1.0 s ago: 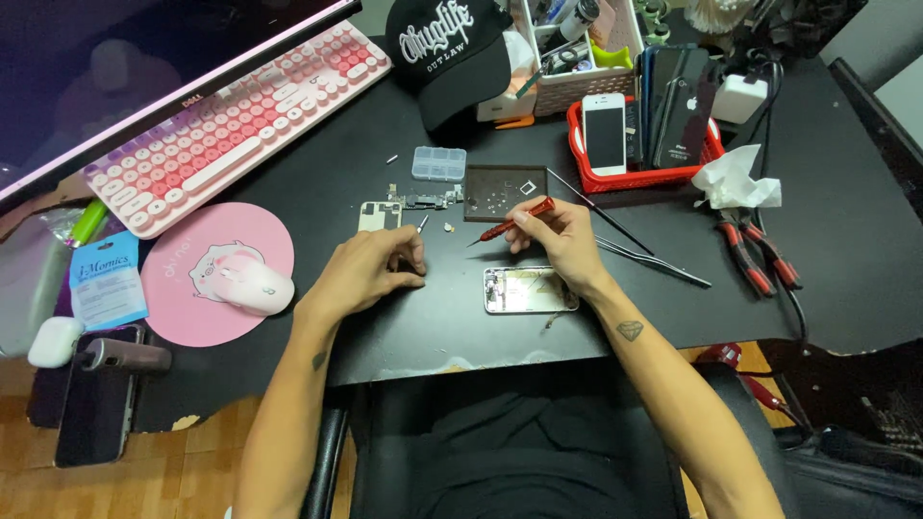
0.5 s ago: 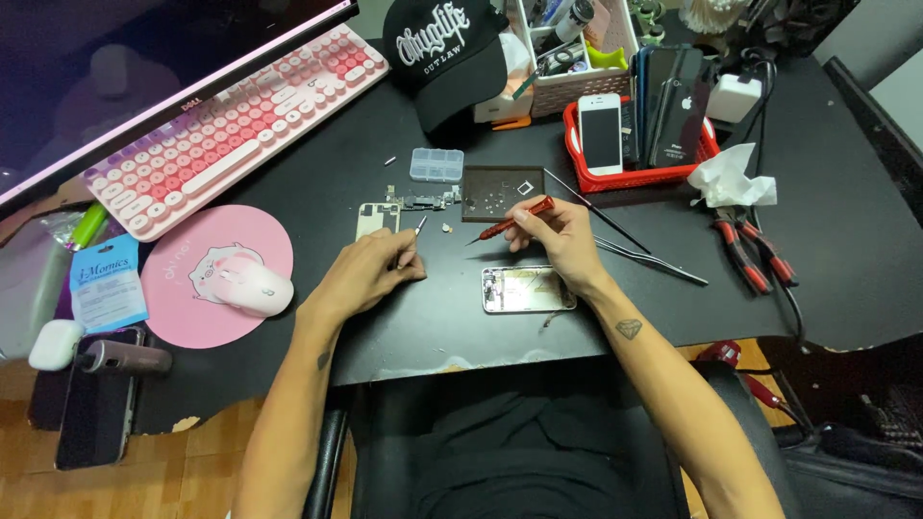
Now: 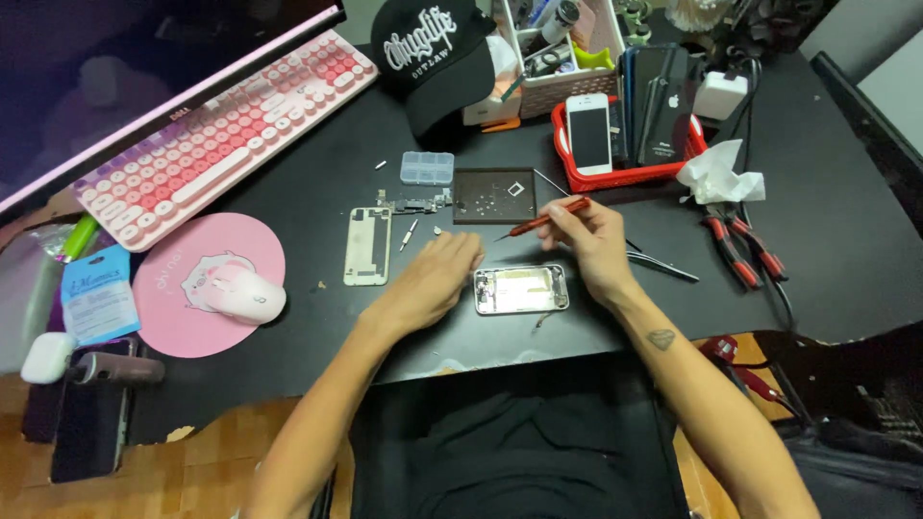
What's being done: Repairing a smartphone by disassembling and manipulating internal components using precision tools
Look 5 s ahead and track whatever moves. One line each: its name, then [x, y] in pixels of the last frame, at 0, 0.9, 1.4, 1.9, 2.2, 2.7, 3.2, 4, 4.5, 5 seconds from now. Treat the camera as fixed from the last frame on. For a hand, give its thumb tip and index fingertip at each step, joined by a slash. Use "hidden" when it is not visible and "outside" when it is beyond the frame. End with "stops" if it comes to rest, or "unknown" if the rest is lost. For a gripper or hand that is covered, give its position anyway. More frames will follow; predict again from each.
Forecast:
red precision screwdriver: [544, 219] [580, 253] [578, 255] [581, 258] [571, 263] [566, 271] [565, 268] [571, 270] [581, 262] [581, 267]
left hand: [464, 275]/[472, 271] [519, 291]/[503, 254] [519, 275]/[503, 251] [507, 259]/[502, 241] [507, 273]/[487, 250] [506, 285]/[480, 246] [507, 279]/[481, 249] [494, 295]/[502, 273] [496, 283]/[506, 276] [500, 291]/[498, 263]
right hand: [553, 208]/[543, 211] [590, 243]/[578, 245] [590, 243]/[577, 247] [578, 259]/[574, 250] [566, 265]/[567, 256] [559, 275]/[563, 266] [559, 271]/[562, 265] [560, 276]/[564, 268] [574, 261]/[578, 258] [574, 267]/[577, 263]

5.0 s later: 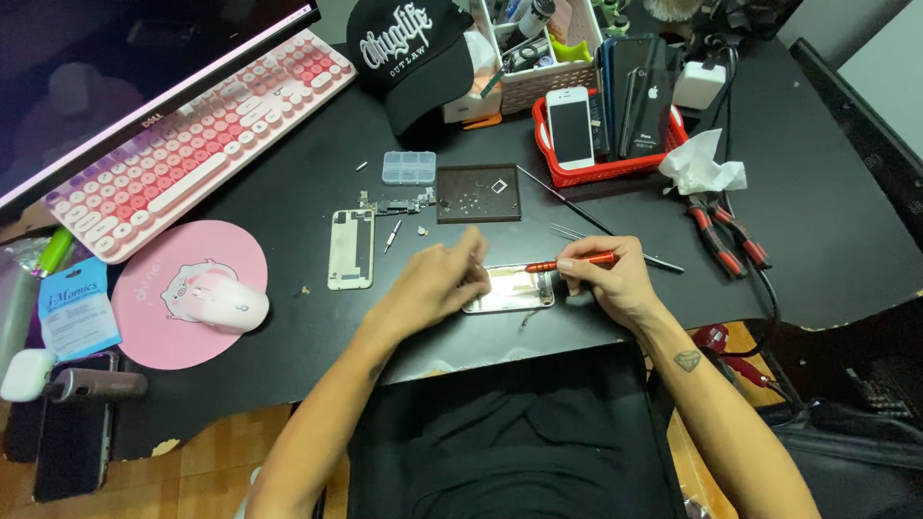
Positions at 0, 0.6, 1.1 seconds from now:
left hand: [485, 291]/[481, 263] [482, 257]/[448, 233] [484, 258]/[448, 233]
right hand: [558, 264]/[560, 260] [541, 268]/[537, 257] [539, 266]/[535, 257]

